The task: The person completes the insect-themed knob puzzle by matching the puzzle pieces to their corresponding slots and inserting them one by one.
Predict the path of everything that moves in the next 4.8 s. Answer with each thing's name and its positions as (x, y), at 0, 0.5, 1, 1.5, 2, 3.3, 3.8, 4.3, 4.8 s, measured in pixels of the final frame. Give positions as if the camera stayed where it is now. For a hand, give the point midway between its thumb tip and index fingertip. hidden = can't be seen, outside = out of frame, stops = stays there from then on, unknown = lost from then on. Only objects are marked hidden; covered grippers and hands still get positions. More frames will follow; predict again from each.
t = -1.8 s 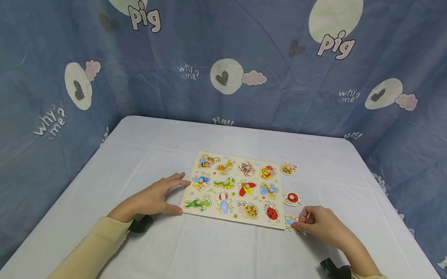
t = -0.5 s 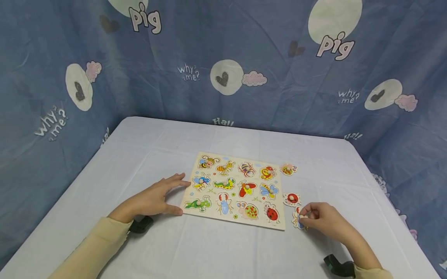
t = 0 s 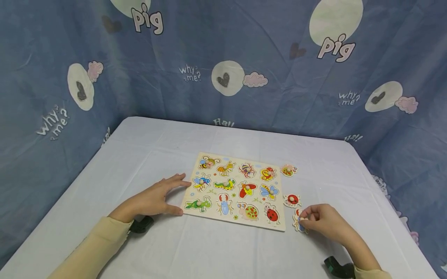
blue stag beetle puzzle piece: (301, 220) (292, 215) (264, 207) (242, 203) (227, 204) stops
right hand: (293, 221) (284, 216) (259, 208) (236, 203) (221, 203) (217, 206) (225, 195) (250, 174) (272, 165)

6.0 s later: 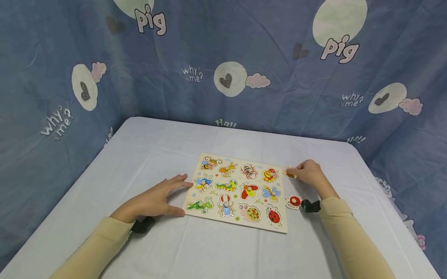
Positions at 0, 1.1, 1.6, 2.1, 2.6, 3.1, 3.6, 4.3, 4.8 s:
snail puzzle piece: (291, 173) (292, 171) (294, 171) (295, 173) (296, 173) (294, 173) (294, 171) (285, 175) (275, 180)
right hand: (284, 174) (286, 174) (290, 175) (290, 175) (289, 174) (289, 174) (286, 171) (280, 175) (269, 180)

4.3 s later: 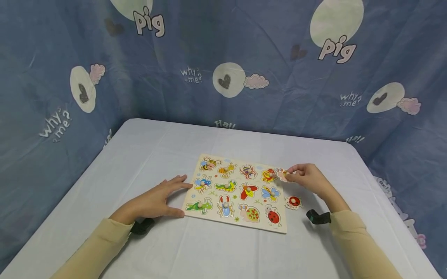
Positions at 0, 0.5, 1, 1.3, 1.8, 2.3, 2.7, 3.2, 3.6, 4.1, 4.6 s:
snail puzzle piece: (284, 175) (273, 180) (265, 188) (259, 194) (250, 210) (250, 214) stops
right hand: (279, 175) (268, 181) (260, 189) (255, 195) (247, 210) (244, 214) (244, 214) (245, 214) (245, 214) (243, 215) (246, 211)

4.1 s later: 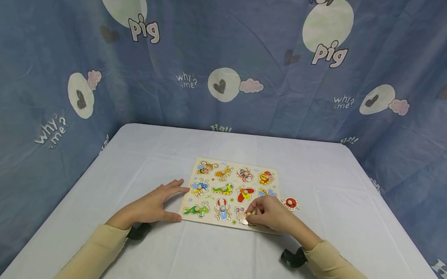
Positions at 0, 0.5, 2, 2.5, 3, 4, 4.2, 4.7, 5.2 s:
red ladybug puzzle piece: (291, 203) (291, 203) (290, 205) (292, 206) (294, 206) (297, 204) (296, 204) (291, 206) (277, 214)
right hand: (241, 217) (243, 213) (280, 203) (283, 205) (286, 206) (289, 204) (288, 203) (283, 204) (268, 212)

